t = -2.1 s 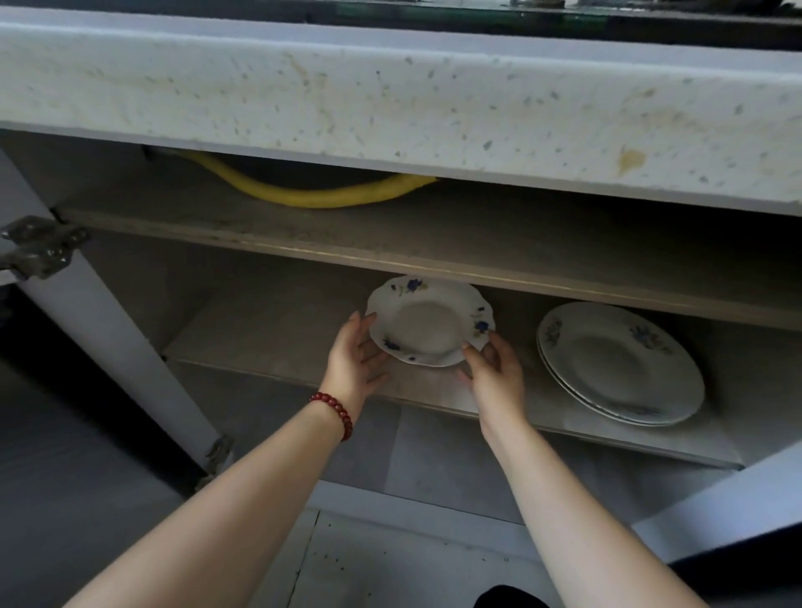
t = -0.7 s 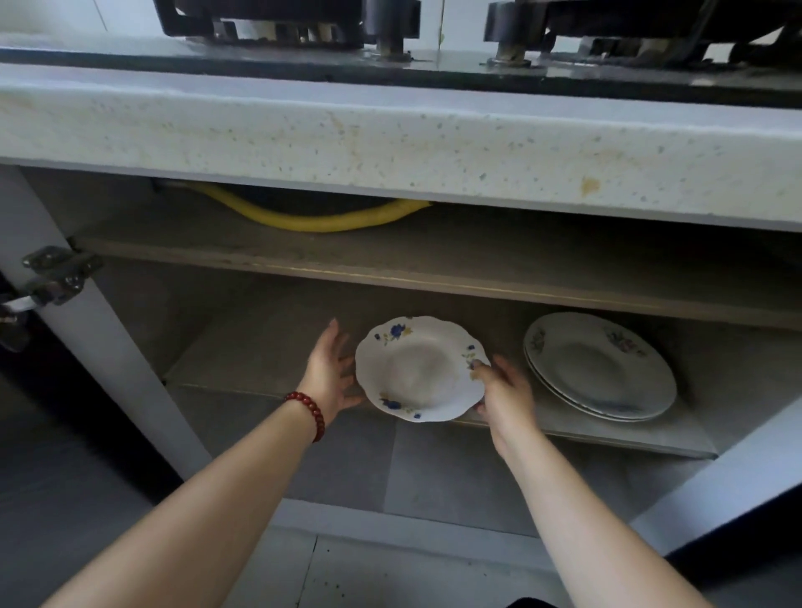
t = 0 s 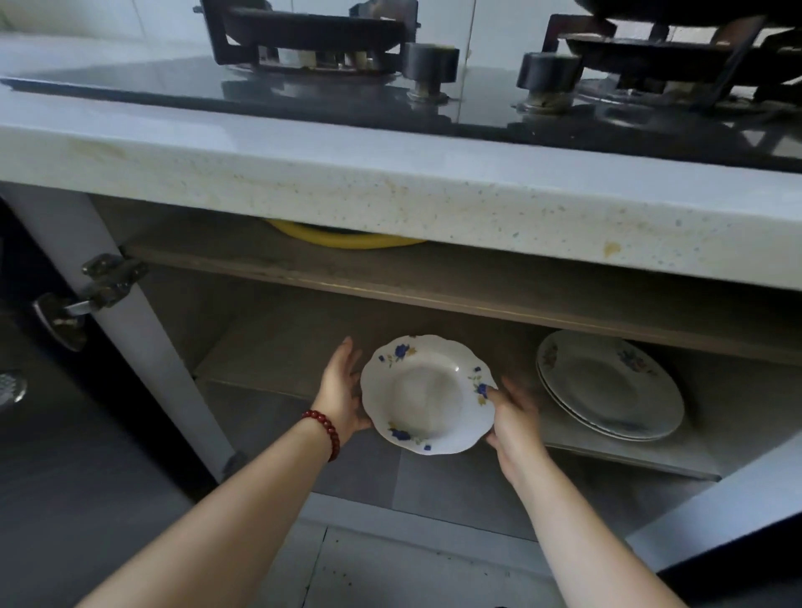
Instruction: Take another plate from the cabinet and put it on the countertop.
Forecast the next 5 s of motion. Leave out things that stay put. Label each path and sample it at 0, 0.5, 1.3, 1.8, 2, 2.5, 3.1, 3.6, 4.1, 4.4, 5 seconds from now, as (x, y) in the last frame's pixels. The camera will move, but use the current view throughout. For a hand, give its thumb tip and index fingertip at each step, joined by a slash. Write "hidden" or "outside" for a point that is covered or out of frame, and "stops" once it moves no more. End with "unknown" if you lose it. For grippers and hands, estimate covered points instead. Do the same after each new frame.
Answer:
scalloped white plate with blue flowers: (429, 394) (299, 476) hidden hidden hidden hidden hidden hidden hidden hidden hidden
left hand: (353, 338)/(363, 352) (85, 368)/(166, 375) unknown
right hand: (480, 386)/(501, 372) (386, 430)/(421, 403) unknown

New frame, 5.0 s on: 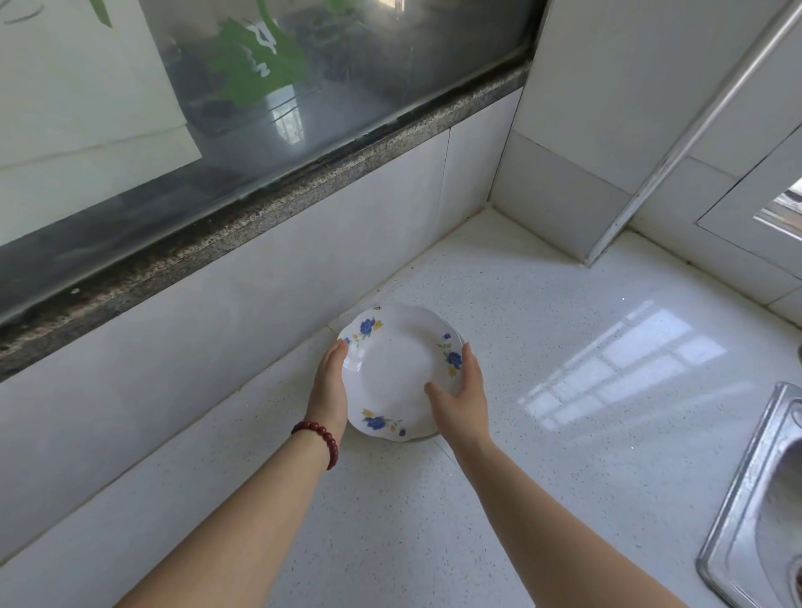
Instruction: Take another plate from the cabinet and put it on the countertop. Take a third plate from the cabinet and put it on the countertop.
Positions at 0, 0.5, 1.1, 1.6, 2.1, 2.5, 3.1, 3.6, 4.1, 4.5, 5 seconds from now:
left hand: (343, 341)/(357, 336) (356, 346)/(350, 336) (357, 340)/(344, 329) (413, 401)/(408, 363) outside unknown
right hand: (426, 386)/(464, 340) (426, 390)/(467, 344) (441, 390)/(476, 347) (455, 427)/(494, 388) outside outside unknown

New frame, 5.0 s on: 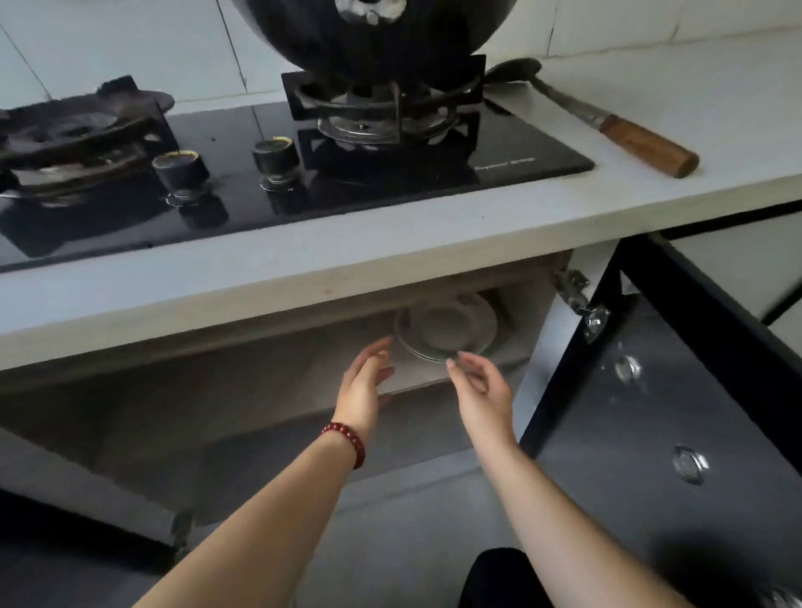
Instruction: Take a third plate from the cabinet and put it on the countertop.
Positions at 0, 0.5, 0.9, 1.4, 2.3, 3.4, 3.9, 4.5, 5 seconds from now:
stack of round white plates with pink and blue flowers: (445, 326) (445, 326) (447, 332) (446, 341) (440, 344) (423, 360) (356, 404) outside hidden
left hand: (383, 354)/(398, 337) (400, 341)/(411, 331) (408, 326)/(406, 326) (402, 330)/(404, 332) (403, 327)/(402, 327) (373, 333)/(394, 347) (274, 381)/(321, 393) outside/(42, 509) unknown
right hand: (448, 359)/(455, 351) (473, 340)/(476, 337) (478, 332)/(488, 320) (479, 344)/(492, 331) (474, 331)/(488, 322) (458, 340)/(467, 336) (409, 386)/(414, 386) (291, 416)/(288, 400) unknown

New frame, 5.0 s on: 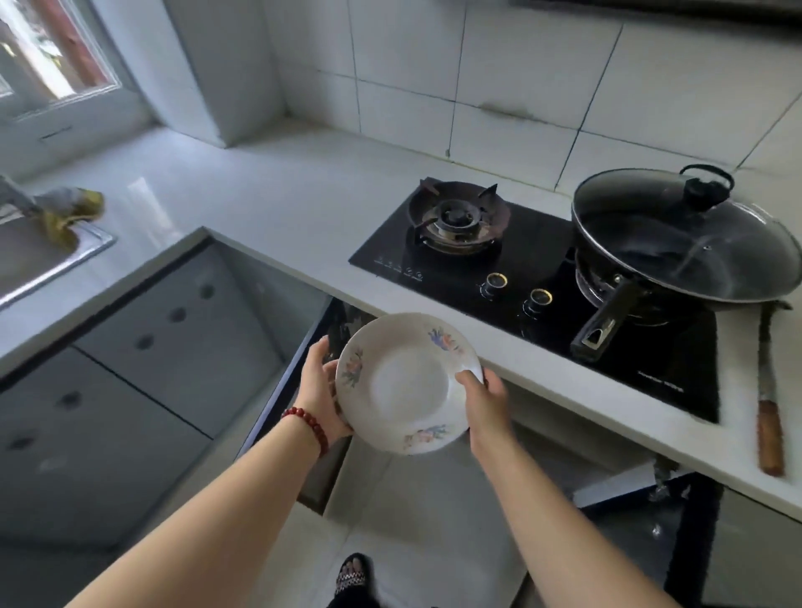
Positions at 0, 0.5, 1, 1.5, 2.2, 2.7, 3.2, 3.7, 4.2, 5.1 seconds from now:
stack of round white plates with pink and blue flowers: (409, 384) (292, 408) (38, 437) outside outside outside outside outside outside outside
left hand: (332, 341)/(362, 362) (143, 403)/(220, 409) outside outside outside outside outside outside outside outside
right hand: (456, 377)/(457, 363) (355, 369)/(346, 357) (116, 378)/(106, 377) outside outside outside outside outside outside outside

